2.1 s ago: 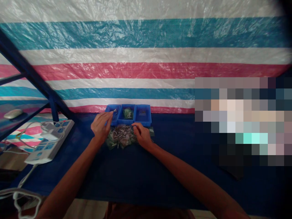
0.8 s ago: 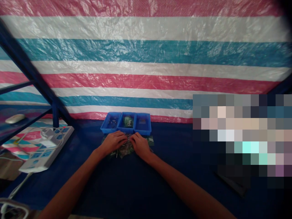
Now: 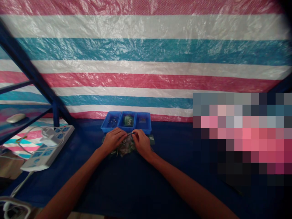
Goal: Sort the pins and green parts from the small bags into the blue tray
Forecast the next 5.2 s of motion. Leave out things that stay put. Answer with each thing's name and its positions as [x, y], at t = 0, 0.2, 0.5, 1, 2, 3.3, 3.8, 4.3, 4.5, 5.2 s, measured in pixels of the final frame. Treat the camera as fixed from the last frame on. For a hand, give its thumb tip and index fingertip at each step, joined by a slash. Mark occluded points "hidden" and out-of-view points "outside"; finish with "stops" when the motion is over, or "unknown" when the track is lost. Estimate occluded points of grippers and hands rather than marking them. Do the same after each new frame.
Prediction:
left hand: [126, 136]/[127, 136] [126, 136]/[128, 135] [127, 137]/[128, 136] [127, 135]/[128, 134] [126, 135]/[129, 131] [126, 132]/[126, 133] [124, 132]/[126, 131] [125, 133]/[129, 131] stops

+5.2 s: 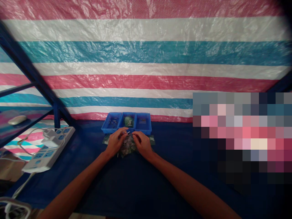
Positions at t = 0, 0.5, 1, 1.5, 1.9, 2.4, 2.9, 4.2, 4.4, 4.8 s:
small metal pin: [130, 133] [129, 133] [130, 132] [130, 133] [130, 133] [129, 135] [129, 135] [128, 132] [117, 126] hidden
left hand: [126, 134]/[128, 129] [126, 133]/[128, 131] [126, 134]/[127, 130] [127, 135]/[128, 134] [126, 134]/[128, 133] [125, 134]/[128, 131] [127, 135]/[128, 130] [125, 133]/[126, 133] [116, 129]/[117, 126] [114, 126]/[115, 122]

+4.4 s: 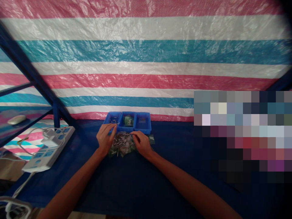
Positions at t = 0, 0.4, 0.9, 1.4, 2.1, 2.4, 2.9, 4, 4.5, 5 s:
small clear plastic bag: hidden hidden hidden hidden hidden [136, 156] [140, 153] [142, 139] [131, 135] [129, 137]
left hand: [116, 128]/[117, 126] [114, 125]/[115, 121] [121, 133]/[122, 128] [119, 157]/[118, 136] unknown
right hand: [135, 136]/[130, 134] [134, 137]/[130, 135] [140, 132]/[137, 132] [140, 154]/[142, 140] [128, 150]/[133, 135] [134, 157]/[141, 137] [144, 150]/[145, 150] [147, 137]/[146, 137] [136, 130]/[134, 130] [133, 137]/[131, 134]

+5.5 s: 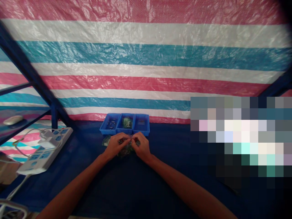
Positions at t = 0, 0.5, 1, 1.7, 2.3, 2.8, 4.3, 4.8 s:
small clear plastic bag: [130, 142] [128, 140] [128, 135] [129, 138] stops
left hand: [130, 140]/[131, 140] [130, 140]/[129, 141] [129, 138]/[125, 128] [129, 138]/[130, 136] [128, 138]/[130, 139] [127, 137]/[127, 136] [126, 135]/[126, 136] [126, 136]/[127, 134]
right hand: [134, 140]/[132, 141] [132, 140]/[130, 142] [135, 138]/[131, 133] [133, 138]/[131, 138] [133, 138]/[131, 138] [133, 138]/[130, 138] stops

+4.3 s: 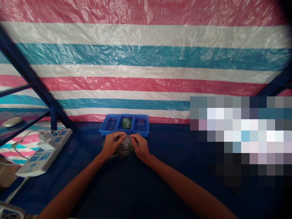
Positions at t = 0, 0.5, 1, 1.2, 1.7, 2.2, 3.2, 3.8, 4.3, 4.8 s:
left hand: [125, 136]/[126, 137] [125, 137]/[126, 135] [124, 136]/[126, 135] [123, 136]/[125, 133] [123, 136]/[125, 133] [123, 137]/[124, 132] [128, 140]/[128, 139] [126, 138]/[128, 133] [126, 138]/[127, 138] [125, 136]/[123, 129]

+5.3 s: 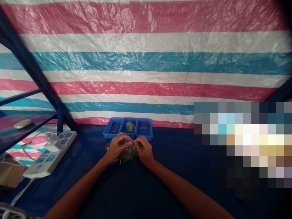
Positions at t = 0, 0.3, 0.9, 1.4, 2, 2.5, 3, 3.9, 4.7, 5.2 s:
small clear plastic bag: [131, 146] [131, 144] [131, 144] [131, 146] [131, 146] [129, 143] [128, 147] [131, 143] [130, 143] [123, 134]
left hand: [130, 141]/[131, 140] [129, 141]/[129, 138] [130, 141]/[131, 140] [130, 142]/[131, 141] [129, 142]/[130, 141] [127, 139]/[127, 136] [128, 139]/[127, 135] [129, 143]/[131, 137] [129, 145]/[131, 144] [119, 137]/[123, 132]

